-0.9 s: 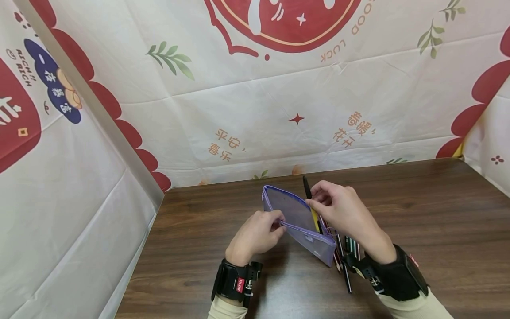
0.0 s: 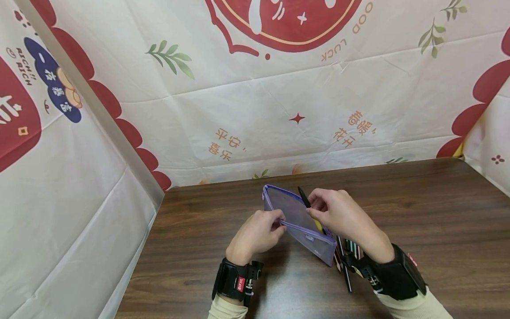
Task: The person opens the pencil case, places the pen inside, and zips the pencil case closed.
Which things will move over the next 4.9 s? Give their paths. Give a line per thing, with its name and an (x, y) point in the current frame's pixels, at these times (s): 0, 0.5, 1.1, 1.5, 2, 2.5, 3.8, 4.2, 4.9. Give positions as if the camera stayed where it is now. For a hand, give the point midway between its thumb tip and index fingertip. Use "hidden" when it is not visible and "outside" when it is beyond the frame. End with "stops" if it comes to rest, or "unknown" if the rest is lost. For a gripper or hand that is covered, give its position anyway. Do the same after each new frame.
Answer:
yellow and black pen: (312, 212) (309, 226) hidden hidden hidden hidden hidden hidden hidden
right hand: (315, 209) (316, 211) (317, 211) (318, 210) (320, 209) (327, 205) (351, 204) (361, 207) (369, 215)

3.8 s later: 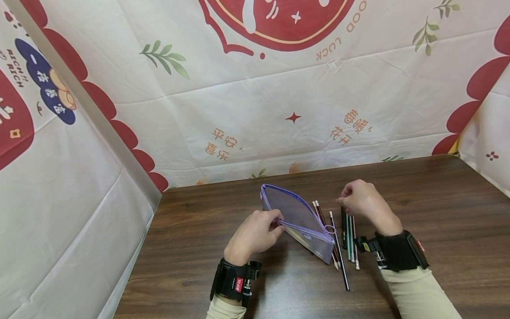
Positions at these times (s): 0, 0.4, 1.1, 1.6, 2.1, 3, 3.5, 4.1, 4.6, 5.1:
red pencil: (355, 235) (355, 235) (355, 235) (355, 234) (359, 235) (359, 223) (354, 214) (350, 207) (347, 201) (345, 197)
right hand: (347, 202) (358, 205) (366, 213) (364, 219) (362, 223) (362, 211) (357, 206) (353, 198) (352, 193) (350, 188)

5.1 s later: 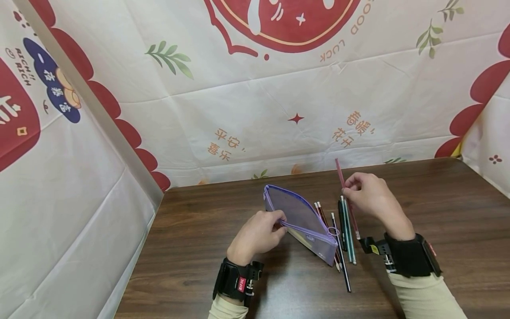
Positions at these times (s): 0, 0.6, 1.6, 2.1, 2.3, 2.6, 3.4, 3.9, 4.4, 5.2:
red pencil: (347, 198) (349, 188) (346, 183) (345, 181) (345, 181) (345, 180) (342, 179) (335, 181) (328, 184) (315, 192)
right hand: (353, 189) (356, 180) (353, 176) (352, 175) (351, 174) (351, 174) (348, 174) (342, 176) (335, 180) (322, 189)

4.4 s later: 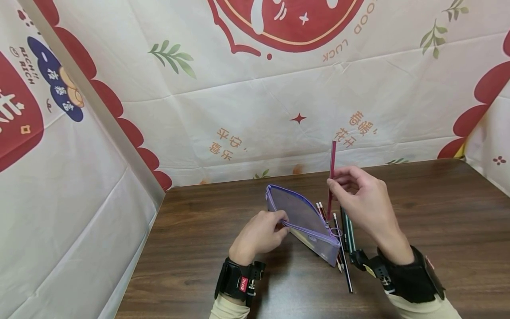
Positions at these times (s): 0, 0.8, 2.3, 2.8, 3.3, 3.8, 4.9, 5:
red pencil: (331, 184) (317, 192) (309, 205) (308, 206) hidden hidden hidden hidden
right hand: (338, 180) (325, 189) (314, 206) (313, 207) (312, 208) (313, 208) (334, 199) (337, 198)

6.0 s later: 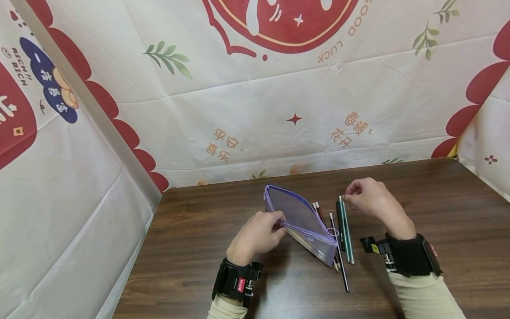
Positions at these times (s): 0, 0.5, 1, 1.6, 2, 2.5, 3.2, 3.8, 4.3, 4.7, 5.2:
teal green pencil: (348, 231) (348, 231) (348, 231) (348, 231) (348, 231) (348, 231) (354, 230) (354, 222) (352, 215) (352, 208) (350, 199)
right hand: (353, 198) (354, 203) (356, 210) (357, 216) (357, 217) (358, 219) (358, 217) (357, 209) (358, 207) (357, 200) (356, 189)

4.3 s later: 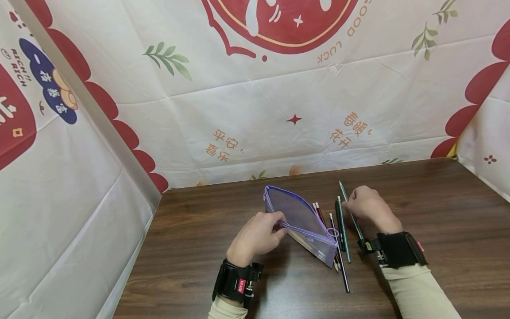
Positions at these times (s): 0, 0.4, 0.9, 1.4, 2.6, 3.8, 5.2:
teal green pencil: (352, 215) (352, 208) (350, 199) (347, 194) (345, 192) (338, 184) (319, 190)
right hand: (358, 207) (357, 200) (356, 189) (354, 185) (353, 184) (347, 177) (327, 189)

